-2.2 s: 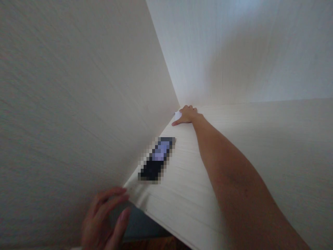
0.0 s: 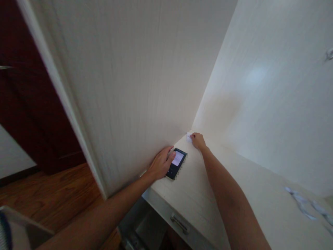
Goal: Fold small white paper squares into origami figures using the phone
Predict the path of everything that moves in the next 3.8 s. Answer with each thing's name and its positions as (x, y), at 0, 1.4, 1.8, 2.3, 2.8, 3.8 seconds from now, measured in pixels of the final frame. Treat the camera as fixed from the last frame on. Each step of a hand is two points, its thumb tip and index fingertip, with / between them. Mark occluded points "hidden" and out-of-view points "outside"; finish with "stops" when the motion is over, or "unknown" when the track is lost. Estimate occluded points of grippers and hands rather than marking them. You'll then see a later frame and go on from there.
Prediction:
small white paper square: (190, 138) (228, 243) (218, 214) (241, 178) (236, 181) (233, 181)
left hand: (175, 153)/(175, 148) (214, 220)/(211, 216) (215, 214)/(211, 203) (244, 188)/(239, 177) (237, 187)/(231, 172) (232, 182)/(228, 168)
right hand: (190, 136)/(191, 134) outside (240, 224)/(236, 227) (248, 171)/(252, 172) (174, 159)/(179, 154) (180, 155)/(184, 155)

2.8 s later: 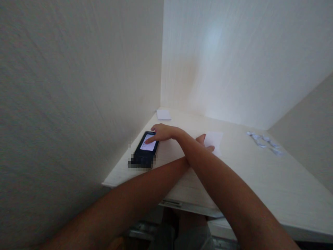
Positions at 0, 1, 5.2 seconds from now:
right hand: (144, 145)/(150, 137) (152, 139)/(157, 136) (152, 139)/(153, 135)

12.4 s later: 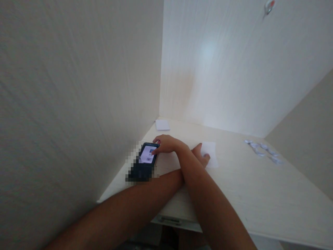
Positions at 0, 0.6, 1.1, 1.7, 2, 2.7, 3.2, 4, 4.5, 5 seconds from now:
right hand: (152, 155)/(153, 144) (151, 159)/(152, 146) (151, 160)/(152, 147) (151, 154)/(152, 144) (151, 152)/(153, 145) (152, 151)/(153, 145) (151, 151)/(153, 146) (150, 153)/(153, 147) (146, 150)/(152, 146) (142, 149)/(153, 150)

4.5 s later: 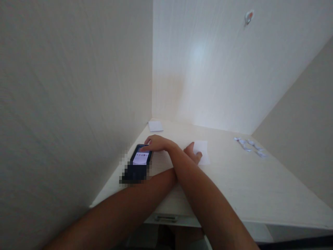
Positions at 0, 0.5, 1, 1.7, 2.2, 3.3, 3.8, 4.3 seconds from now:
small white paper square: (200, 152) (201, 152) (201, 152) (200, 152) (200, 151) (201, 152) (193, 145) (197, 140)
right hand: (139, 152)/(145, 148) (135, 151)/(146, 151) (143, 158)/(142, 149) (142, 159)/(142, 147) (143, 154)/(142, 145) (161, 129)/(161, 126) (202, 150)/(199, 147) (203, 145)/(202, 147)

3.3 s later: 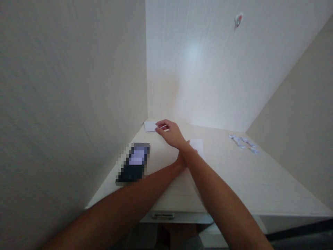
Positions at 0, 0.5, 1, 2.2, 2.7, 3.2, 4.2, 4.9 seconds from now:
small white paper square: (197, 149) (189, 143) (192, 138) (195, 144) stops
left hand: (196, 150)/(193, 141) (192, 142)/(191, 139) (192, 137)/(191, 136) (195, 141)/(191, 138) stops
right hand: (157, 129)/(157, 125) (198, 148)/(195, 145) (199, 143)/(198, 145) (200, 139)/(199, 137) (201, 140)/(198, 137) (200, 142)/(197, 139) stops

